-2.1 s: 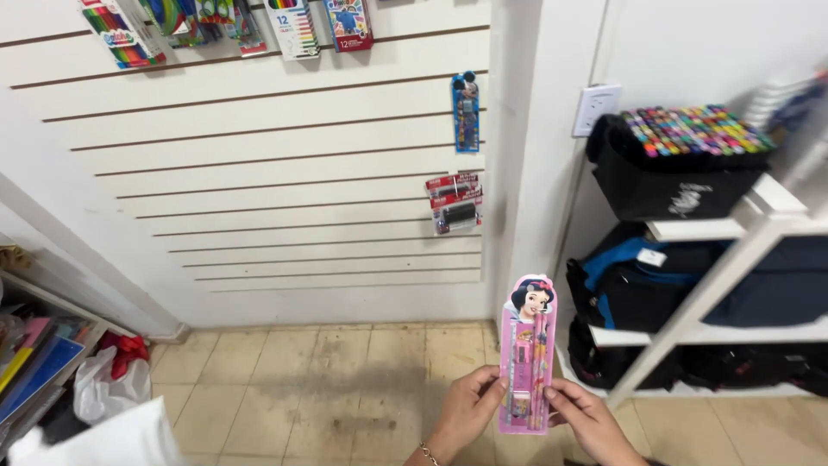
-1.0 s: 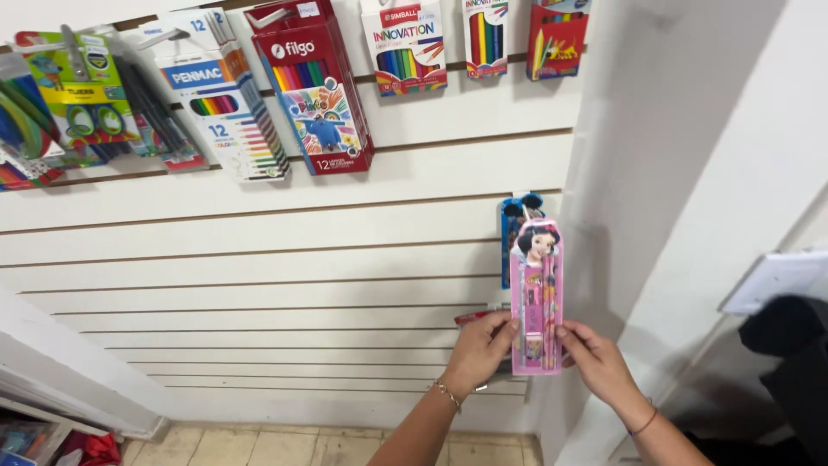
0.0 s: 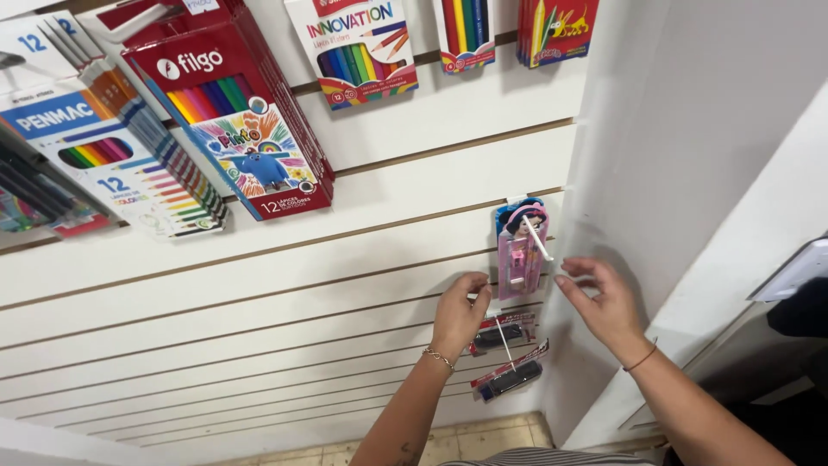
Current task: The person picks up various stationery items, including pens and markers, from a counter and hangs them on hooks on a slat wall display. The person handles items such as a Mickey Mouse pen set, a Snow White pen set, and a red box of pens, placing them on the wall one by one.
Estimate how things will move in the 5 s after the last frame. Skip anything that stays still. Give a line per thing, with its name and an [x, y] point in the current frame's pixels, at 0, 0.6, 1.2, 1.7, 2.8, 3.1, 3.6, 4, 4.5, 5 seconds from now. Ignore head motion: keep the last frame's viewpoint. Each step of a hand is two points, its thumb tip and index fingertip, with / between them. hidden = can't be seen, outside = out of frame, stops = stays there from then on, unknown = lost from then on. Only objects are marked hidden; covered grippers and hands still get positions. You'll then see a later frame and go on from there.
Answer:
pink Snow White stationery set: [521, 252] [537, 276] [531, 215] [528, 201] [539, 213] [537, 212] [534, 212] [534, 212] [534, 212] hidden
blue Mickey Mouse stationery set: [501, 230] [506, 218] [508, 152] [515, 163] [515, 163] [515, 163] [515, 163] [515, 163] [515, 163] hidden
white display hook: [534, 237] [541, 187] [554, 118] [556, 172] [556, 172] [556, 172] [556, 172] [556, 172] hidden hidden
left hand: [490, 287]/[486, 276] [522, 251]/[520, 251] [518, 193]/[513, 189] [504, 224]/[493, 200] [514, 234]/[511, 211] [512, 232]/[511, 211] [490, 261]/[492, 242] [503, 276]/[499, 242] [410, 440]/[406, 411] outside
right hand: [556, 280]/[565, 260] [527, 192]/[529, 193] [537, 124]/[537, 121] [548, 215]/[563, 188] [555, 232]/[568, 203] [553, 228]/[567, 199] [554, 262]/[572, 234] [541, 273]/[574, 242] [441, 417]/[430, 393] outside

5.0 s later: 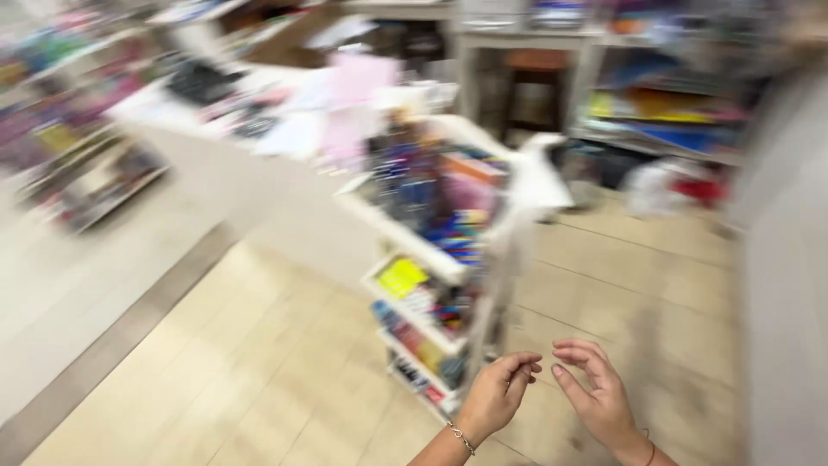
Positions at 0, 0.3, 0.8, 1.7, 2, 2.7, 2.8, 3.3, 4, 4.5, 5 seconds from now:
red Filgo Pinto boxes with hook: hidden [216, 104] [216, 104] [216, 104] [216, 104] [218, 99] [219, 101] [204, 77] [188, 179] [182, 282] [247, 378]
left hand: [527, 371]/[540, 361] [331, 362]/[340, 351] [164, 351]/[177, 343] [113, 178]/[122, 178] [135, 132]/[145, 132] [199, 100]/[205, 98] [201, 98]/[208, 96] [196, 83]/[206, 77] [187, 171]/[202, 169] [181, 261]/[194, 268] [234, 346]/[247, 359]
right hand: [557, 372]/[553, 357] [344, 363]/[338, 360] [189, 344]/[184, 346] [136, 180]/[135, 180] [157, 147]/[157, 147] [224, 71]/[235, 71] [228, 72]/[236, 75] [188, 59]/[192, 57] [145, 156]/[149, 147] [142, 256]/[146, 249] [187, 346]/[193, 343]

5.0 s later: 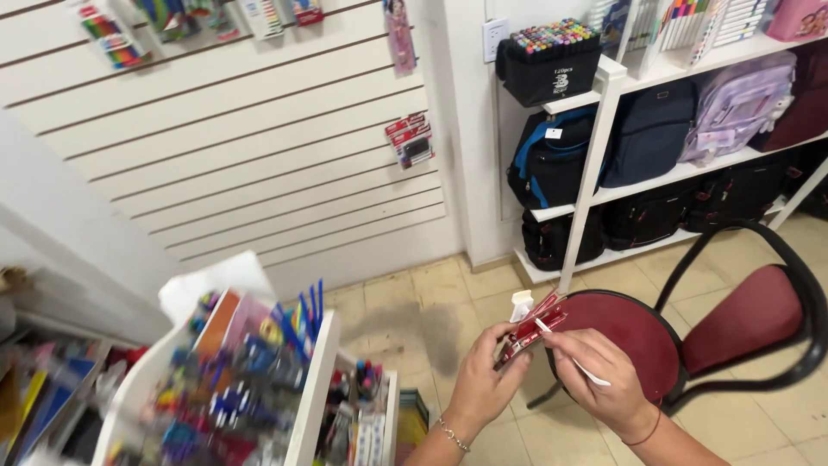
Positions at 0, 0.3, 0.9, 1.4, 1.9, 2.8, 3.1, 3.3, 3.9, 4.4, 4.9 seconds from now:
red Filgo Pinto boxes with hook: [529, 333] [506, 249] [423, 142] [377, 69] [374, 51] [369, 53] [369, 55] [370, 55] [371, 57] stops
left hand: [524, 356]/[515, 327] [496, 228]/[491, 216] [412, 126]/[408, 126] [358, 59]/[358, 58] [351, 39]/[351, 39] [345, 24]/[335, 13] [347, 25]/[332, 13] [347, 27]/[335, 12] [350, 34]/[337, 19] [349, 23]/[336, 11] [351, 16]/[347, 7]
right hand: [558, 348]/[547, 335] [517, 224]/[509, 212] [416, 108]/[410, 98] [355, 24]/[354, 19] [347, 3]/[346, 1] [360, 20]/[363, 3] [363, 25]/[367, 5] [364, 27]/[366, 8] [364, 29]/[365, 9] [366, 22]/[366, 6] [367, 19]/[364, 4]

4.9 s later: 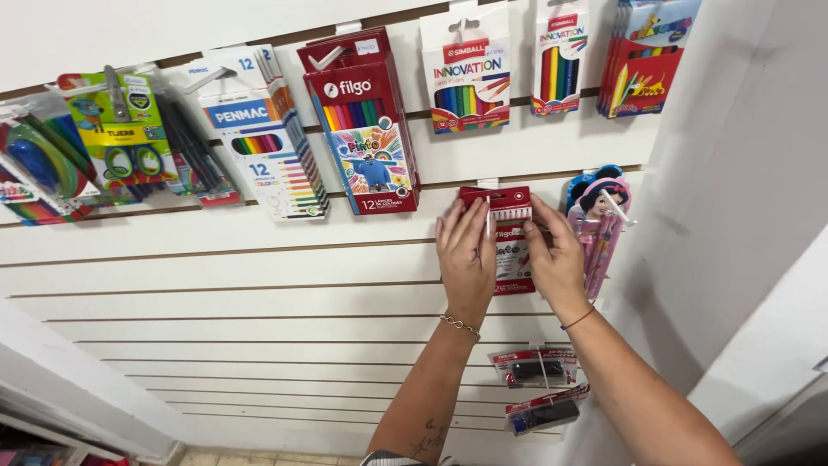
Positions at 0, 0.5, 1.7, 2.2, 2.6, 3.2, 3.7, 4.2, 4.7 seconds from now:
red Filgo Pinto boxes with hook: [502, 241] [500, 242] [486, 251] stops
left hand: [491, 224]/[487, 201] [487, 225]/[473, 194] [492, 252]/[450, 217] outside outside unknown
right hand: [527, 224]/[531, 193] [525, 228]/[533, 193] [522, 255]/[543, 220] [392, 464]/[382, 465] outside unknown

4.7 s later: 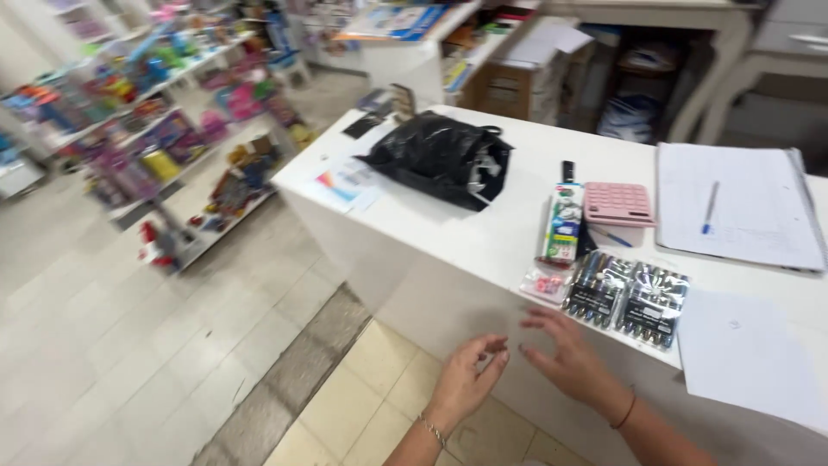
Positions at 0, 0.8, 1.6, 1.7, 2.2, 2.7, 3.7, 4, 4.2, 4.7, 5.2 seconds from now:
white and green pencil box: [563, 225] [541, 199] [641, 260] [678, 298] outside outside hidden hidden hidden hidden hidden
white and green pencil boxes: hidden [532, 188] [568, 216] [569, 216] hidden hidden hidden hidden hidden hidden hidden
left hand: [505, 353]/[507, 336] [534, 211]/[531, 207] [551, 230]/[557, 208] [552, 231]/[557, 209] outside unknown
right hand: [525, 346]/[521, 325] [528, 224]/[527, 218] [611, 308]/[615, 305] [637, 351]/[642, 349] outside outside unknown

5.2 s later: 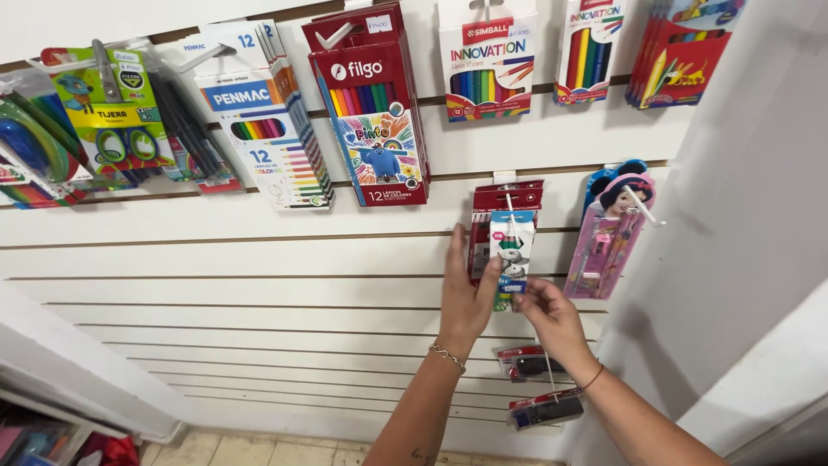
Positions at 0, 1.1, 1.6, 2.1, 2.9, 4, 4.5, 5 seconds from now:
white and green pencil box: [510, 260] [511, 257] [510, 259] [519, 299] [513, 317] [515, 307] [518, 301] [513, 265]
left hand: [497, 260]/[462, 226] [489, 269]/[461, 239] [485, 270]/[470, 240] [476, 252]/[473, 228] [485, 254]/[486, 235] [488, 273]/[495, 255] [508, 268]/[510, 240] [497, 244]/[492, 216]
right hand: [518, 298]/[520, 280] [533, 301]/[537, 280] [522, 297]/[523, 279] [539, 333]/[537, 310] [537, 345]/[532, 323] [537, 343]/[532, 323] [536, 337]/[531, 316] [529, 296]/[526, 278]

